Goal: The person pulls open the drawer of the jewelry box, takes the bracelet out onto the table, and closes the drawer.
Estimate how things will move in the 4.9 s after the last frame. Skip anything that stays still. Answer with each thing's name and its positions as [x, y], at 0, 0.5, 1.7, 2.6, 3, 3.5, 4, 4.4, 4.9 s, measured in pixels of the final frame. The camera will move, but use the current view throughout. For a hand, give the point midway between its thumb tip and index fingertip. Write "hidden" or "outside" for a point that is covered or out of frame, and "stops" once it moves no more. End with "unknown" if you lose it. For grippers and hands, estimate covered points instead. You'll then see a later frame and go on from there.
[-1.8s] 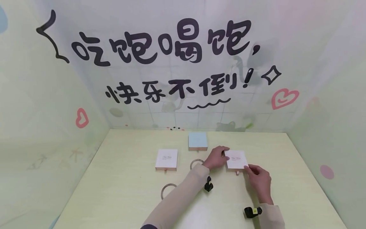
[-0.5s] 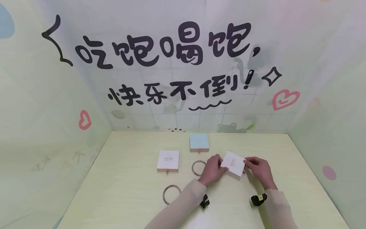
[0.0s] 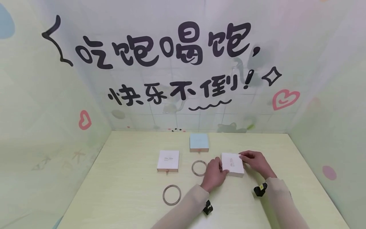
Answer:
left hand: [220, 169] [221, 169] [230, 162] [228, 165] stops
right hand: [234, 156] [232, 155] [237, 162] [238, 165] [238, 165] [239, 165] [242, 166] [245, 166] [248, 165]

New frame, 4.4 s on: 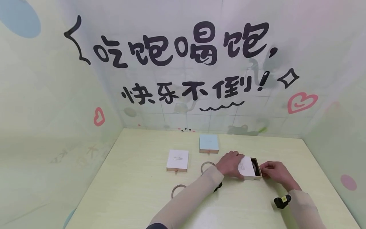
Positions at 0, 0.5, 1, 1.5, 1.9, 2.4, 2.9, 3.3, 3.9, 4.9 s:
grey-brown bangle bracelet: [253, 167] [253, 167] [253, 167] [253, 167] [253, 167] [253, 167] [253, 167] [253, 167] [262, 168] [260, 167]
right hand: [256, 169] [259, 169] [264, 169] [266, 170] [268, 170] [269, 169] [266, 164] [261, 165] [251, 168] [248, 167]

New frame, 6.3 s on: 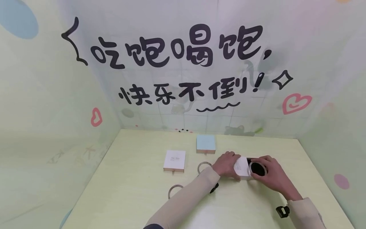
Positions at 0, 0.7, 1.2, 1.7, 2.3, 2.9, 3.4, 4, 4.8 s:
grey-brown bangle bracelet: [258, 169] [250, 189] [240, 198] [239, 201] stops
right hand: [246, 168] [237, 188] [229, 199] [227, 202] [230, 195] [245, 177] [257, 160] [268, 158] [263, 169]

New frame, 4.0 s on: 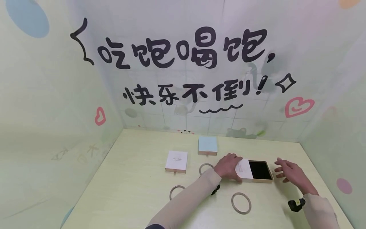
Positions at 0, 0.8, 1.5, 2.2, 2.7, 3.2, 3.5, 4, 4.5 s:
right hand: [271, 161] [265, 171] [263, 172] [260, 173] [256, 172] [251, 172] [247, 171] [245, 171] [246, 164]

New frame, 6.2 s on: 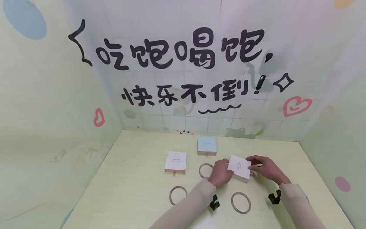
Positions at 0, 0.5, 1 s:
left hand: [225, 166] [224, 161] [226, 157]
right hand: [241, 164] [245, 170] [246, 172]

